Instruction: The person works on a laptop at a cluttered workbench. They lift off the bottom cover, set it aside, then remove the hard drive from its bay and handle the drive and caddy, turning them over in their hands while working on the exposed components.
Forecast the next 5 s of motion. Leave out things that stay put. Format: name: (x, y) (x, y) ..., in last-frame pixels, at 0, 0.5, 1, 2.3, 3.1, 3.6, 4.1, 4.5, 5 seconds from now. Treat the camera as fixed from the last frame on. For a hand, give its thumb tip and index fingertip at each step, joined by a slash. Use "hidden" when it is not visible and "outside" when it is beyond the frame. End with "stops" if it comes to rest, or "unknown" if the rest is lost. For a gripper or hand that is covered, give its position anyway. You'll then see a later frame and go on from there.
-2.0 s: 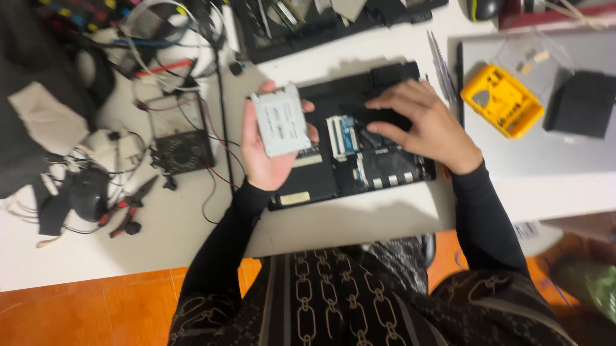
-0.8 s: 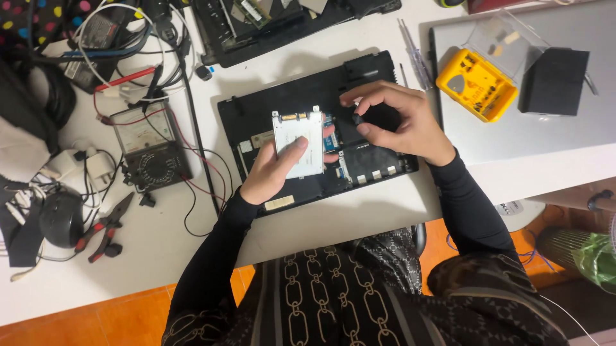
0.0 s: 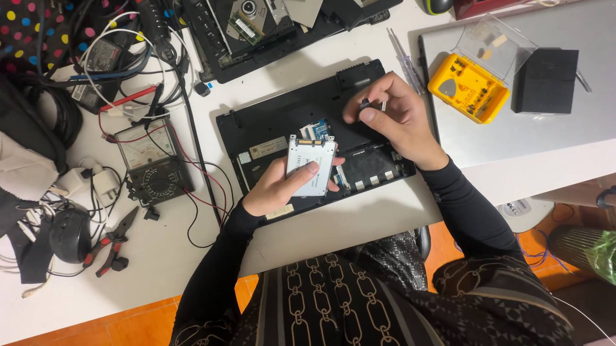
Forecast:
silver 2.5-inch drive in metal caddy: (310, 166) (314, 169) (314, 170) (319, 176) (316, 174) (316, 172) stops
small black SATA connector with cable: (364, 109) (354, 112) (337, 121) (322, 141) (318, 140) stops
left hand: (314, 164)/(331, 149) (318, 168)/(334, 156) (317, 168)/(333, 153) (322, 178)/(336, 168) (320, 175)/(334, 165) (319, 172)/(331, 163) stops
right hand: (362, 114)/(370, 104) (364, 107)/(353, 103) (349, 122)/(338, 114) (339, 149)/(329, 138) (330, 141)/(323, 131) (326, 144)/(318, 128) (330, 144)/(321, 133) (330, 144)/(322, 134) (331, 138)/(323, 127)

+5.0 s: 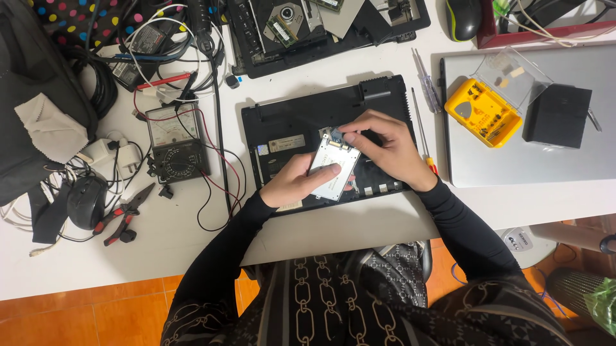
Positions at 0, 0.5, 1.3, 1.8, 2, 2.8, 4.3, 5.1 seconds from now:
silver 2.5-inch drive in metal caddy: (333, 168) (334, 168) (333, 170) (326, 159) (326, 159) (322, 159) (327, 169) (327, 170)
small black SATA connector with cable: (337, 136) (338, 135) (335, 138) (326, 131) (326, 132) (324, 132) (329, 149) hidden
left hand: (336, 169)/(348, 164) (337, 169)/(347, 165) (337, 170)/(348, 165) (331, 161)/(336, 158) (331, 161)/(335, 160) (329, 159)/(332, 161) (305, 161)/(341, 144) (329, 175)/(322, 117)
right hand: (348, 140)/(343, 129) (347, 143)/(340, 134) (347, 146)/(338, 136) (328, 193)/(328, 123) (326, 194)/(327, 127) (322, 190)/(326, 127) (327, 185)/(336, 137) (331, 198)/(341, 125)

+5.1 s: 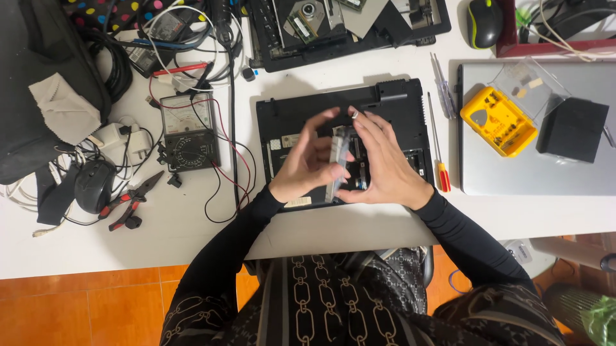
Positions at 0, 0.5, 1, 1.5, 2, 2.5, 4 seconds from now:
left hand: (340, 170)/(335, 112) (347, 170)/(333, 114) (349, 170)/(343, 122) stops

